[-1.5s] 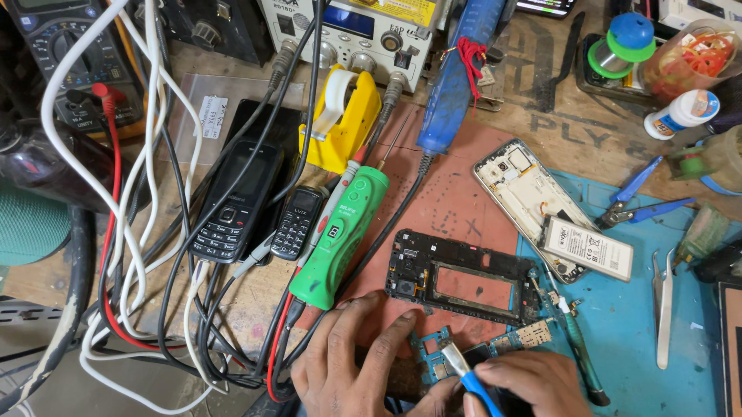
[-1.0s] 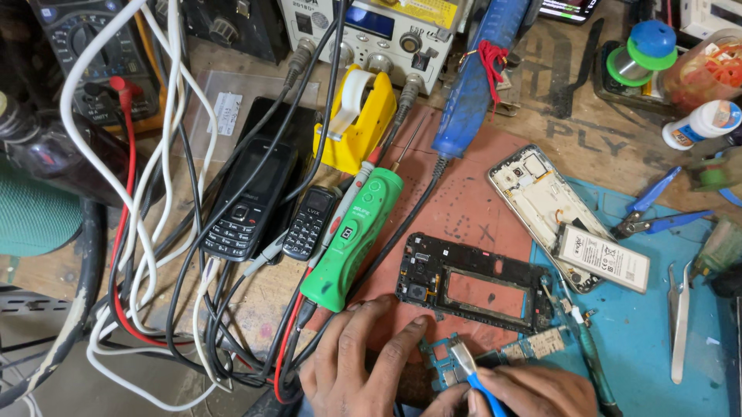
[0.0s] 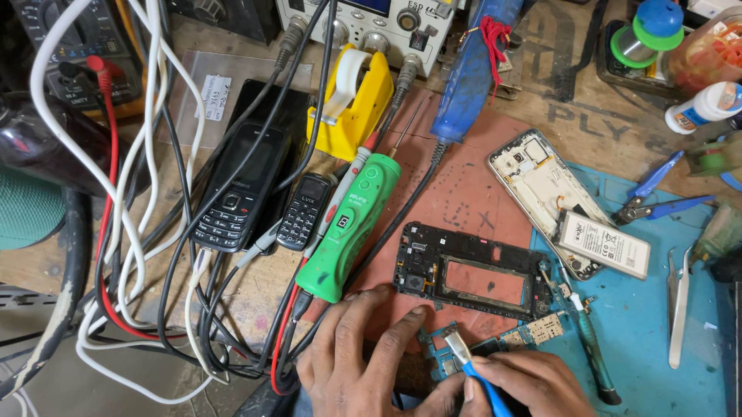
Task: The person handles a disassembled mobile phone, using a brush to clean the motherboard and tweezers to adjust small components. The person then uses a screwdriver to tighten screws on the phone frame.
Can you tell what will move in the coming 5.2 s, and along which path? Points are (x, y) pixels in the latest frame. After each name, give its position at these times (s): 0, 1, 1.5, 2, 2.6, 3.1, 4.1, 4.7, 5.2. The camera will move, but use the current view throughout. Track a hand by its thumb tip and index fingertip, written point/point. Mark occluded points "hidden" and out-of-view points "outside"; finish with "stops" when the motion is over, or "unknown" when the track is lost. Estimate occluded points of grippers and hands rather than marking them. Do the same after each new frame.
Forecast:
blue-handled cleaning brush: (481, 385) (502, 379) (483, 393) (506, 367) (507, 367) (505, 373) (497, 378) (497, 352) (492, 368)
dark glass solvent bottle: (49, 145) (49, 145) (49, 145) (49, 145) (31, 135) (51, 265) (353, 303) outside (38, 120)
left hand: (460, 376)/(417, 316) (458, 377)/(416, 315) (457, 378)/(415, 316) (399, 349)/(387, 302) (108, 178)/outside (126, 246)/(36, 235) (394, 319)/(428, 322) (55, 210)/outside (92, 178)/outside
right hand: (479, 384)/(482, 357) (475, 377)/(491, 352) (475, 393)/(481, 378) (519, 384)/(519, 353) (504, 378)/(492, 344) (513, 398)/(505, 350) (505, 379)/(488, 343) (510, 361)/(510, 334) (491, 366)/(508, 349)

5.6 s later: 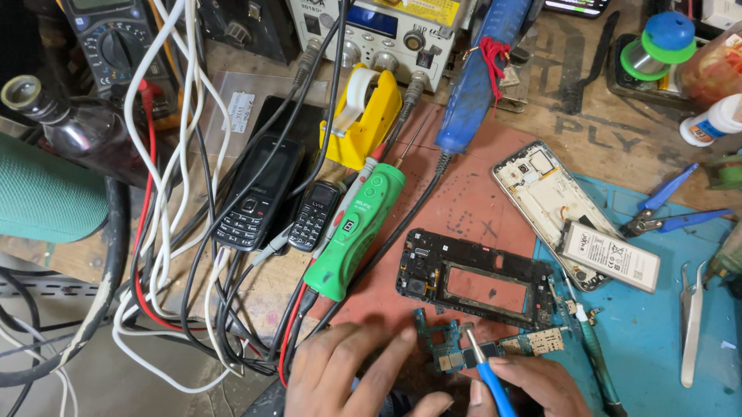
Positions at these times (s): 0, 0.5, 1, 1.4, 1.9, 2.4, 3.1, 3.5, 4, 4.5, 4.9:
blue-handled cleaning brush: (490, 381) (493, 397) (494, 388) (505, 405) (503, 395) (505, 400) (534, 386) (556, 401) (541, 393) (517, 402) (536, 404)
blue phone motherboard: (492, 350) (495, 355) (495, 352) (495, 358) (495, 352) (494, 354) (458, 352) stops
left hand: (444, 374)/(404, 324) (446, 380)/(411, 311) (452, 378)/(417, 308) (452, 380)/(419, 311) (453, 377)/(418, 307) (448, 385)/(416, 317) stops
right hand: (481, 371)/(494, 355) (496, 411)/(486, 381) (483, 413)/(475, 364) (490, 399)/(484, 364) (488, 415)/(485, 372) (492, 412)/(498, 364) (492, 368)/(499, 336) (484, 376)/(488, 348) (488, 378)/(493, 349) (494, 383)/(503, 356) (489, 378)/(496, 353)

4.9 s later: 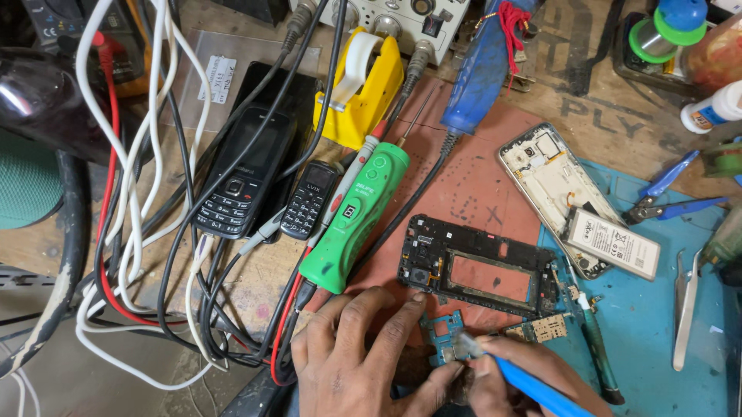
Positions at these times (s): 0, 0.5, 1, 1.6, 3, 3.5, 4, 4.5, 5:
blue-handled cleaning brush: (527, 385) (510, 387) (519, 398) (554, 395) (538, 327) (512, 311) (503, 325) (513, 336) (677, 410)
blue phone motherboard: (457, 342) (450, 337) (487, 338) (442, 344) (452, 342) (455, 339) (455, 339) (456, 340) (491, 343)
right hand: (482, 361)/(489, 336) (469, 360)/(474, 332) (449, 362)/(458, 348) (462, 357)/(470, 341) (471, 308)/(476, 284) (470, 286)/(472, 266) (472, 281)/(476, 263) (470, 285)/(469, 266) (684, 348)/(662, 345)

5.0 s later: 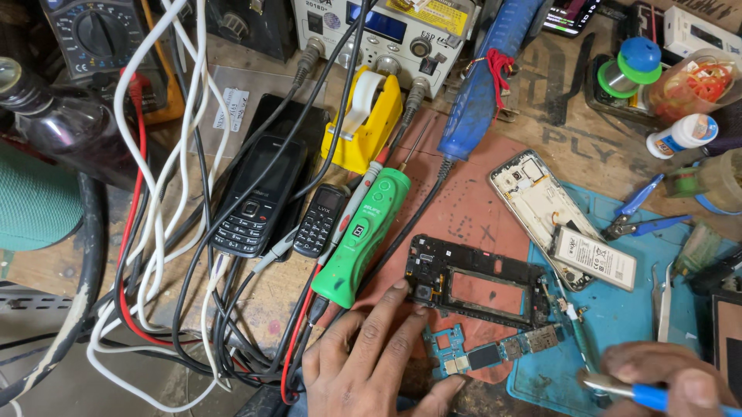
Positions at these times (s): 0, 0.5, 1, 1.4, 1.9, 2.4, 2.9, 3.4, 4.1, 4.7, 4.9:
blue-handled cleaning brush: (649, 396) (674, 335) (705, 352) stops
blue phone motherboard: (487, 354) (486, 376) (501, 414) (579, 279) (580, 287) (467, 323) (468, 320) (458, 329) (459, 316) (453, 318) (446, 316)
black phone mid-frame: (477, 283) (475, 284) (475, 284) (478, 284) (474, 328) (468, 343) (463, 339) (461, 343) (455, 337) (447, 338) (442, 337)
left hand: (454, 385)/(417, 318) (452, 395)/(409, 340) (400, 396)/(408, 346) (490, 365)/(427, 256) (465, 368)/(467, 276) (411, 389)/(398, 272) (389, 373)/(400, 279) (385, 368)/(400, 283) (408, 375)/(404, 280) (398, 378)/(398, 286) (389, 373)/(384, 285)
right hand: (663, 355)/(643, 353) (664, 366)/(679, 373) outside/(606, 407) (620, 361)/(635, 337) (624, 359)/(620, 315) (546, 345)/(521, 315) (518, 377)/(519, 314) (527, 371)/(502, 327) (507, 402)/(516, 308) (499, 398)/(519, 296) (492, 399)/(506, 295)

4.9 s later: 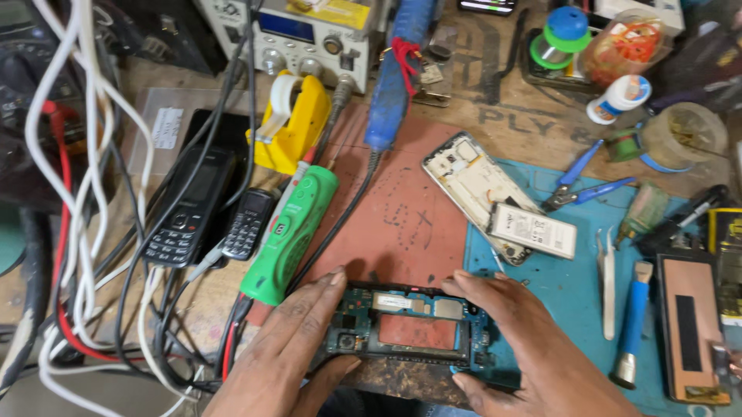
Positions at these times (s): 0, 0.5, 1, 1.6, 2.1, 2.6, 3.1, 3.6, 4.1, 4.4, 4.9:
blue phone motherboard: (403, 303) (392, 302) (390, 284) (390, 272) (392, 271) (394, 270) (393, 272) (381, 275) (381, 276) (378, 280) (374, 281)
black phone mid-frame: (402, 324) (394, 326) (396, 308) (398, 295) (400, 293) (402, 292) (401, 296) (394, 302) (392, 305) (390, 308) (385, 311)
left hand: (352, 365)/(336, 279) (344, 360)/(317, 274) (353, 359)/(317, 265) (347, 356)/(312, 267) (347, 347)/(317, 266) (354, 352)/(321, 268) (361, 358)/(319, 262) (376, 358)/(332, 318) (378, 352)/(335, 321) (378, 350)/(338, 313) (379, 351)/(339, 314)
right hand: (457, 381)/(461, 276) (463, 382)/(476, 282) (474, 334)/(443, 237) (481, 326)/(457, 217) (481, 317)/(461, 215) (483, 316)/(464, 221) (458, 337)/(439, 248) (404, 351)/(366, 304) (404, 349)/(369, 307) (406, 353)/(371, 301) (408, 359)/(371, 303)

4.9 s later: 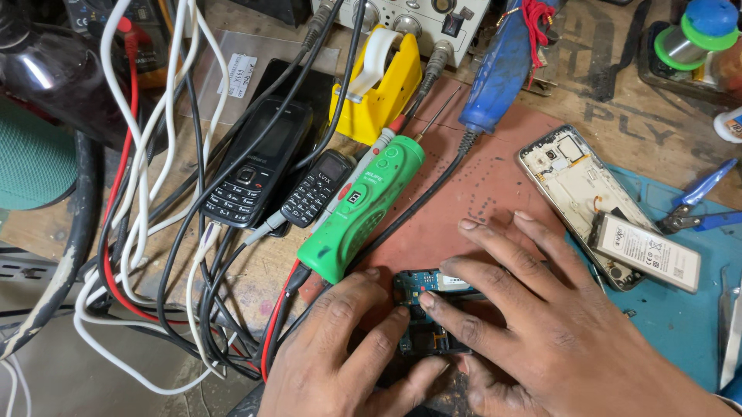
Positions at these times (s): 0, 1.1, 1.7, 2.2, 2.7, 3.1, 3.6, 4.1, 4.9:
blue phone motherboard: (441, 283) (458, 277) (449, 277) (450, 278) (468, 278) (468, 280) (470, 281) (472, 281) (409, 275)
black phone mid-frame: (450, 319) (464, 311) (468, 309) (469, 310) (476, 308) (477, 310) (479, 313) (482, 312) (419, 302)
curved metal tweezers: (730, 324) (730, 324) (730, 324) (730, 324) (730, 324) (730, 324) (730, 324) outside (467, 328)
left hand: (436, 364)/(399, 313) (425, 368)/(398, 340) (423, 373)/(400, 338) (423, 371)/(398, 332) (419, 354)/(385, 263) (422, 370)/(376, 258) (416, 367)/(376, 257) (422, 374)/(375, 255) (302, 266)/(328, 269)
right hand: (468, 379)/(436, 307) (457, 389)/(439, 299) (471, 384)/(464, 280) (472, 382)/(466, 277) unknown

